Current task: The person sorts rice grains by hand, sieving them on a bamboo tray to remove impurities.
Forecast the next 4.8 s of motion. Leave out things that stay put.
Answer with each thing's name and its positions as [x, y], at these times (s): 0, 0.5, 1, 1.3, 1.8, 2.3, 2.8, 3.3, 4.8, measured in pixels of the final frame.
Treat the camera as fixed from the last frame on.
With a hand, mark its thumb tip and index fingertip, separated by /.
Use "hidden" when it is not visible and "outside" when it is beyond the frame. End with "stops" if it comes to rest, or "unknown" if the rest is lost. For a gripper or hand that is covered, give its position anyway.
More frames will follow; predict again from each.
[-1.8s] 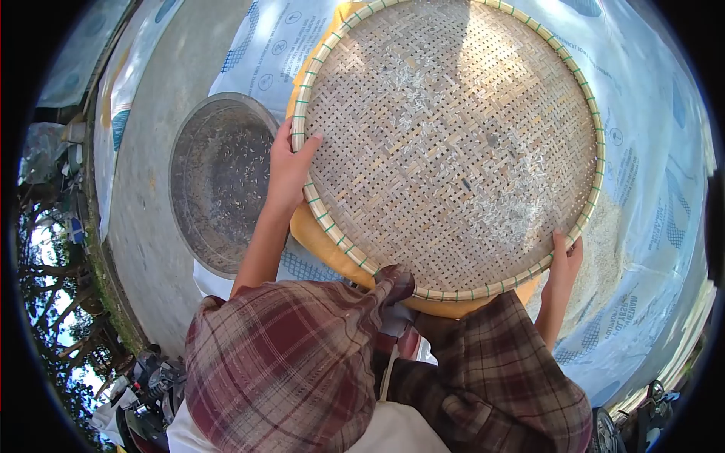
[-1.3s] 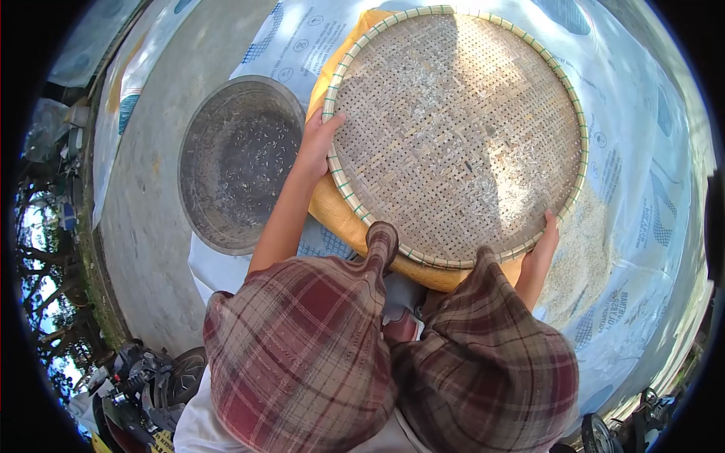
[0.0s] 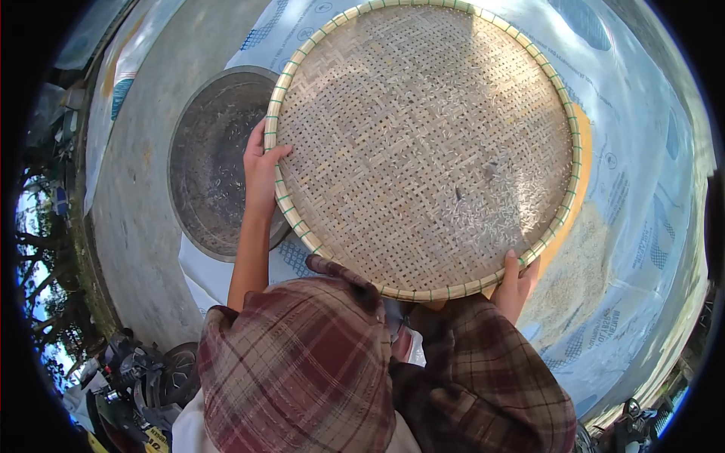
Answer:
round woven bamboo sieve tray: [423, 147] [460, 155] [428, 150] [427, 151] [457, 168] [448, 167] [446, 165] [457, 178] [458, 158]
left hand: [297, 151]/[288, 118] [299, 149]/[299, 143] [298, 146]/[291, 139] [288, 144]/[279, 136] [309, 150]/[299, 141] [307, 139]/[296, 129] [313, 140]/[302, 133] [326, 125]/[314, 116] [314, 130]/[304, 121]
right hand: [520, 254]/[533, 243] [547, 270]/[563, 258] [531, 261]/[544, 249] [510, 270]/[531, 252] [541, 274]/[554, 260] [534, 278]/[542, 262] [527, 275]/[533, 263] [547, 279]/[547, 272] [531, 271]/[537, 266]

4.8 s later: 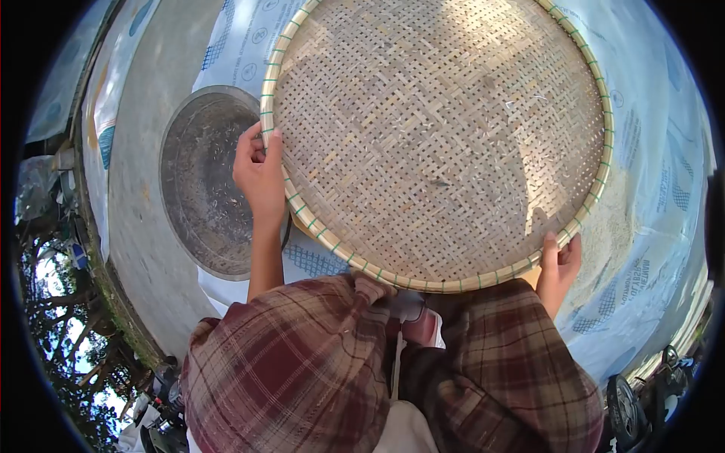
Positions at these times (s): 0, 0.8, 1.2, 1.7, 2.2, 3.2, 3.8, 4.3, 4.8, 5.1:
round woven bamboo sieve tray: [437, 122] [416, 120] [441, 132] [444, 141] [429, 132] [462, 138] [446, 129] [463, 137] [437, 123] [427, 118]
left hand: [277, 133]/[267, 125] [264, 144]/[252, 135] [298, 149]/[279, 134] [297, 143]/[287, 134] [286, 135]/[280, 152] [296, 133]/[287, 154] [284, 122]/[278, 146] [290, 132]/[287, 152] [269, 128]/[265, 145] [265, 130]/[262, 145]
right hand: [548, 234]/[554, 226] [544, 231]/[555, 218] [574, 232]/[574, 226] [578, 233]/[584, 228] [556, 220]/[558, 215] [585, 237]/[584, 231] [569, 234]/[569, 230] [574, 236]/[577, 235] [558, 234]/[565, 226] [552, 230]/[559, 224]

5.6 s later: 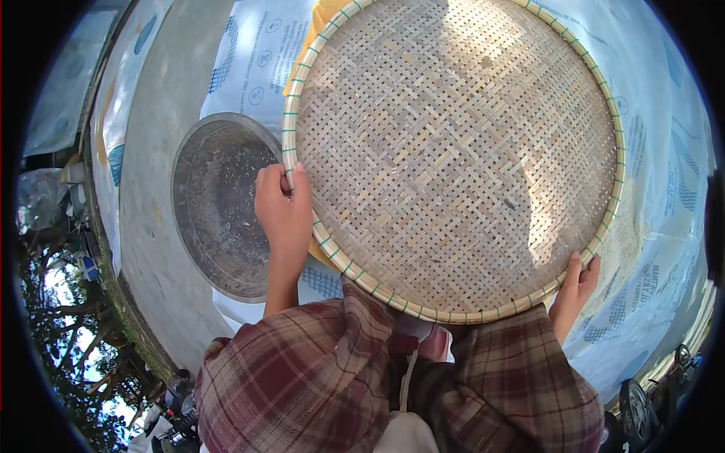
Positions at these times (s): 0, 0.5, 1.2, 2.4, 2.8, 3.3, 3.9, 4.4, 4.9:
round woven bamboo sieve tray: [453, 154] [466, 148] [432, 142] [473, 160] [484, 154] [463, 150] [444, 151] [485, 146] [491, 145]
left hand: [302, 168]/[295, 182] [302, 170]/[296, 179] [273, 160]/[265, 167] [310, 161]/[300, 166] [326, 155]/[311, 151] [298, 162]/[287, 156] [282, 160]/[268, 155] [324, 163]/[310, 157] [435, 191]/[438, 158]
right hand: [579, 253]/[582, 247] [587, 250]/[592, 238] [556, 248]/[564, 235] [587, 265]/[595, 247] [596, 264]/[604, 247] [582, 255]/[594, 233] [571, 248]/[578, 227] [560, 253]/[566, 242] [578, 304]/[592, 303]

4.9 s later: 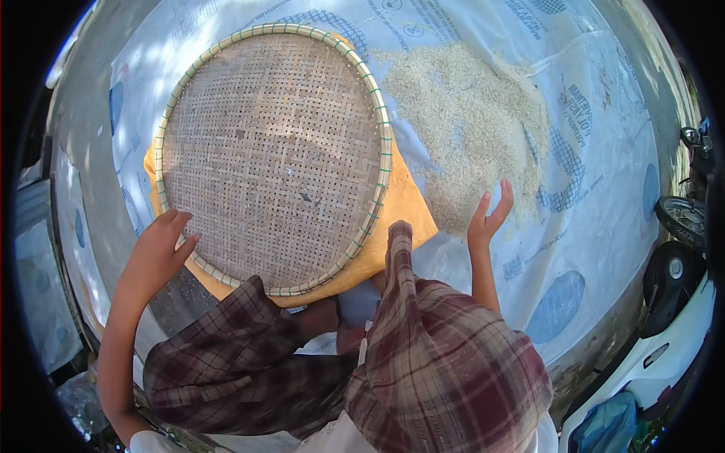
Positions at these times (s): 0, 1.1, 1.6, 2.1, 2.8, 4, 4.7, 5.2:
round woven bamboo sieve tray: [273, 160] [273, 160] [273, 160] [273, 160] [273, 160] [273, 160] [241, 186] [246, 178]
handful of white rice grains: hidden [472, 179] [487, 159] [344, 98] [256, 158] [243, 172] [229, 197] [228, 192]
left hand: [197, 237]/[192, 220] [463, 176]/[463, 170] [480, 136]/[492, 137] [315, 80]/[337, 63] [211, 160]/[200, 148] [247, 217]/[233, 194] [177, 264]/[174, 266] [175, 263]/[171, 263]
right hand: [482, 195]/[499, 181] [484, 188]/[482, 174] [511, 162]/[499, 139] [386, 72]/[354, 62] [300, 110]/[302, 82] [273, 192]/[260, 155] [338, 180]/[347, 172] [366, 162]/[368, 159]

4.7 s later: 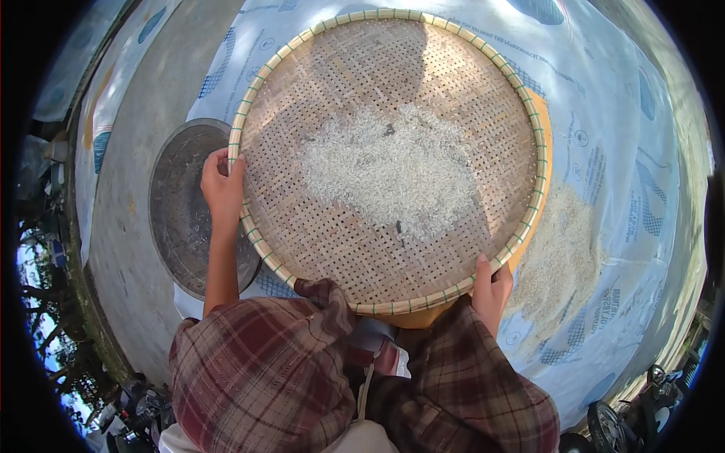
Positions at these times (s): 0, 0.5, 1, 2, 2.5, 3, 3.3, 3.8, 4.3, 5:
round woven bamboo sieve tray: [387, 161] [409, 164] [393, 158] [391, 151] [401, 167] [399, 160] [409, 178] stops
handful of white rice grains: [391, 170] [407, 171] [402, 177] [409, 178] [405, 178] [441, 187] [444, 200] [427, 207] [406, 209] [406, 209]
left hand: [250, 162]/[243, 159] [259, 165]/[251, 159] [248, 166]/[241, 160] [248, 162]/[240, 155] [258, 163]/[250, 154] [251, 167]/[244, 162] [262, 173]/[256, 167] [277, 173]/[268, 166] [373, 141]/[364, 134] [381, 161]/[381, 153]
right hand: [493, 255]/[493, 248] [518, 260]/[513, 254] [501, 266]/[502, 256] [495, 262]/[502, 247] [515, 265]/[514, 254] [499, 266]/[500, 254] [519, 272]/[517, 261] [513, 271]/[511, 263] [518, 242]/[539, 238] [427, 219]/[435, 183]

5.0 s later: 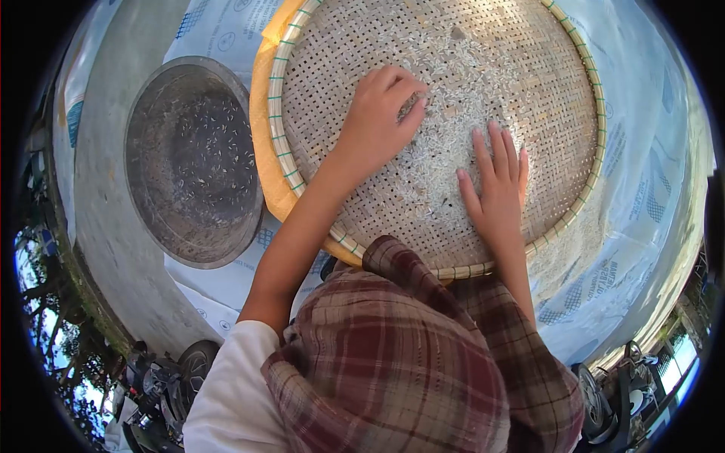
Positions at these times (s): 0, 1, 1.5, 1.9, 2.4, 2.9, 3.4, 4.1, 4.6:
left hand: [420, 102]/[420, 92] [426, 113]/[432, 104] [430, 108]/[435, 100] [425, 106]/[424, 98] [429, 110]/[432, 100] [431, 116]/[431, 110] [419, 116]/[417, 95] [412, 101]/[411, 108] [440, 123]/[442, 112]
right hand: [464, 173]/[478, 134] [455, 119]/[462, 97] [461, 118]/[468, 106] [463, 117]/[472, 107] [469, 120]/[481, 108] [463, 129]/[481, 111] [456, 130]/[463, 113] stops

